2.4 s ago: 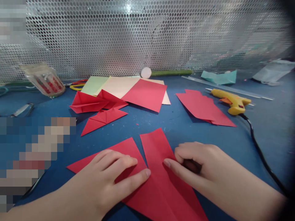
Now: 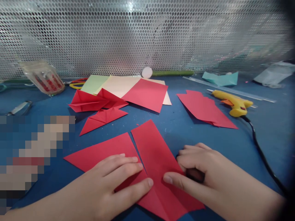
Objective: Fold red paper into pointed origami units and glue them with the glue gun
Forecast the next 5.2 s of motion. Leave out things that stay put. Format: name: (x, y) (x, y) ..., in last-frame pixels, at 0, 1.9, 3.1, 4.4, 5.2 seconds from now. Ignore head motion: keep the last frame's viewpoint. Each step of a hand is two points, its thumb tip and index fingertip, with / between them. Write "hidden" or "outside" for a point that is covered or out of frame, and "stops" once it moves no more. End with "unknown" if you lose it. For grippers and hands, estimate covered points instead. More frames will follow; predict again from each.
red origami paper sheet: (115, 157) (115, 161) (117, 164) (126, 177) (139, 174)
red rectangular paper strip: (164, 163) (170, 164) hidden (205, 109) (205, 109)
right hand: (157, 172)/(193, 189) (166, 209)/(179, 206) unknown

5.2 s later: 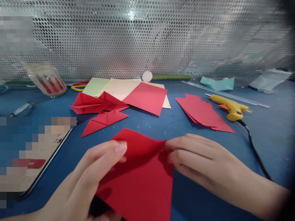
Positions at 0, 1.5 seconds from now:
red origami paper sheet: (141, 175) (150, 182)
right hand: (173, 151)/(171, 166) (167, 188)/(172, 208)

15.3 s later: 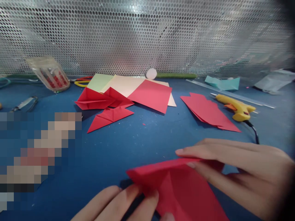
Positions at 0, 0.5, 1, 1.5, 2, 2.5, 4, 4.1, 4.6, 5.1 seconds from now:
red origami paper sheet: (180, 189) (171, 182) (167, 189) (154, 193) (152, 192) (152, 194) (155, 194) (156, 194) (154, 195) (157, 195)

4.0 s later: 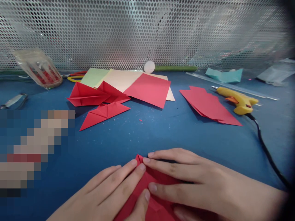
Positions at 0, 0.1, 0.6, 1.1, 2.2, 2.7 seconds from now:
red origami paper sheet: (150, 193) (151, 194) (149, 195) (153, 194) (159, 194) (157, 196)
left hand: (119, 197)/(142, 195) (125, 205)/(143, 198) (134, 208)/(153, 194) (139, 206)/(153, 190) (138, 199)/(153, 179) (126, 209)/(150, 194)
right hand: (164, 204)/(146, 197) (167, 204)/(145, 198) outside/(138, 191) outside/(149, 193) outside/(144, 184) (161, 211)/(137, 178)

